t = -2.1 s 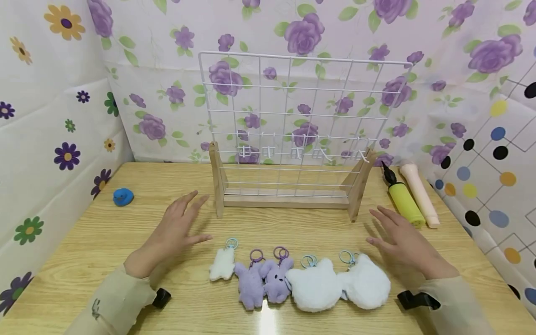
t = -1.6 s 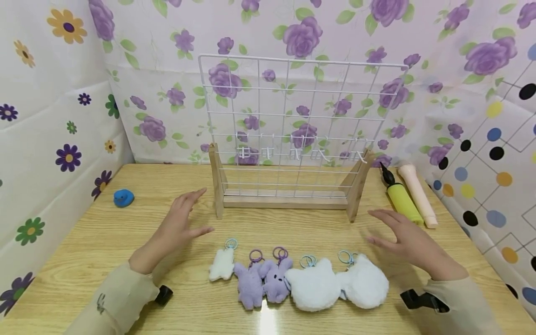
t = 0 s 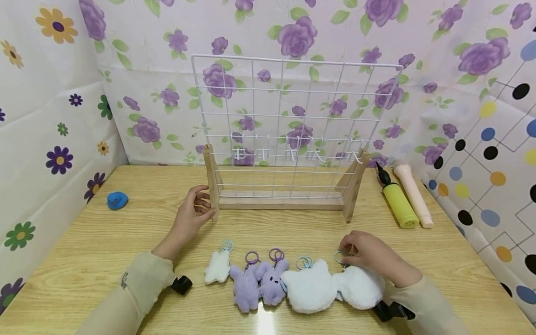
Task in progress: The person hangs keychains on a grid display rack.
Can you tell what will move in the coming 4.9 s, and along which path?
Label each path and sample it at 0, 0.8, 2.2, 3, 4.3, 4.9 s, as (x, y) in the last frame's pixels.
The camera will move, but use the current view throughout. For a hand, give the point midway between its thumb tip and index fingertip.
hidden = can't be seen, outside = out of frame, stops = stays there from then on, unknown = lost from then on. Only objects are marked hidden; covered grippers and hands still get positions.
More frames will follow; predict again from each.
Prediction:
white fluffy plush keychain: (362, 287) (360, 287) (361, 287) (360, 258) (353, 197) (350, 189)
right hand: (335, 254) (335, 255) (352, 250) (365, 227) (360, 170) (358, 162)

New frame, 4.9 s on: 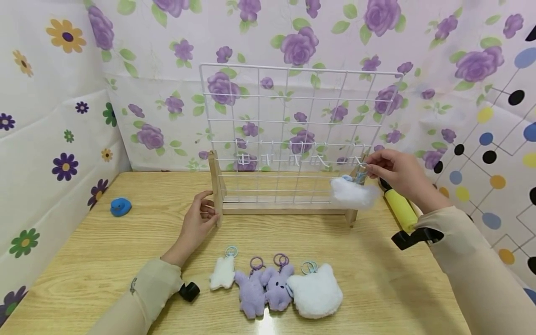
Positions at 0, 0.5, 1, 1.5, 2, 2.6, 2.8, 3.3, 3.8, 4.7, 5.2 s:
right hand: (361, 167) (359, 168) (361, 165) (367, 162) (358, 181) (337, 223) (329, 233) (318, 248) (310, 255) (303, 264) (304, 263)

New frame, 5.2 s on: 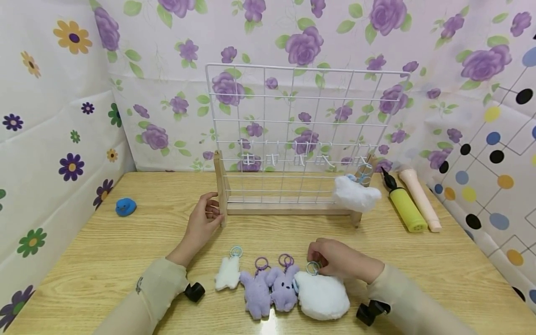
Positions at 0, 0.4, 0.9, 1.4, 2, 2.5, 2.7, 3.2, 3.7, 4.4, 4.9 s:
white plush keychain with blue trim: (323, 296) (323, 296) (323, 296) (323, 296) (323, 295) (323, 297) (325, 299) (329, 276) (330, 260) (326, 233) (326, 215)
right hand: (310, 264) (309, 262) (309, 264) (312, 263) (322, 257) (324, 255) (326, 254) (332, 245) (335, 227) (335, 202) (333, 183)

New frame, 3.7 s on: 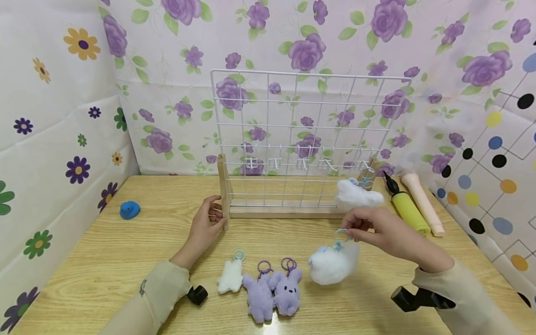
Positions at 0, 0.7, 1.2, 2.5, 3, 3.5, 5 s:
white plush keychain with blue trim: (333, 263) (329, 236) (329, 218) (325, 199) stops
right hand: (338, 230) (338, 206) (336, 186) (332, 171) (332, 171) (339, 166) (314, 215)

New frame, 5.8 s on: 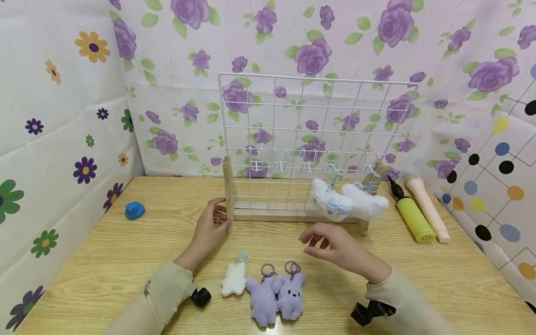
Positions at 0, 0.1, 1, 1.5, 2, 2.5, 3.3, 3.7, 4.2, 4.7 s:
purple plush bunny keychain: (291, 297) (291, 297) (291, 297) (291, 297) (291, 298) (291, 297) (291, 297) (291, 297) (293, 291) (302, 271)
right hand: (298, 243) (296, 246) (286, 263) (288, 264) (288, 263) (289, 262) (290, 263) (292, 261) (296, 255) (304, 243)

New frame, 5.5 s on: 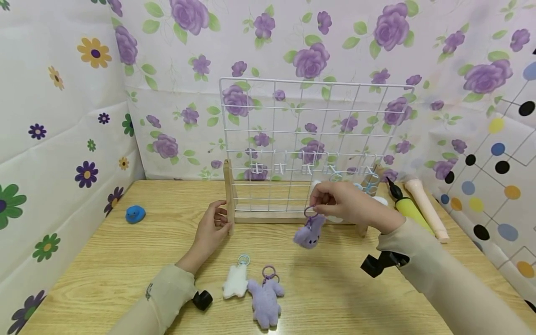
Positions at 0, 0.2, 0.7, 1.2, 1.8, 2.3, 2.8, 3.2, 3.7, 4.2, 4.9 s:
purple plush bunny keychain: (309, 233) (307, 224) (308, 209) (306, 200) stops
right hand: (309, 207) (310, 196) (311, 179) (309, 172) (307, 173) (308, 172) (311, 169) (308, 176) (299, 198) (288, 227) (279, 249)

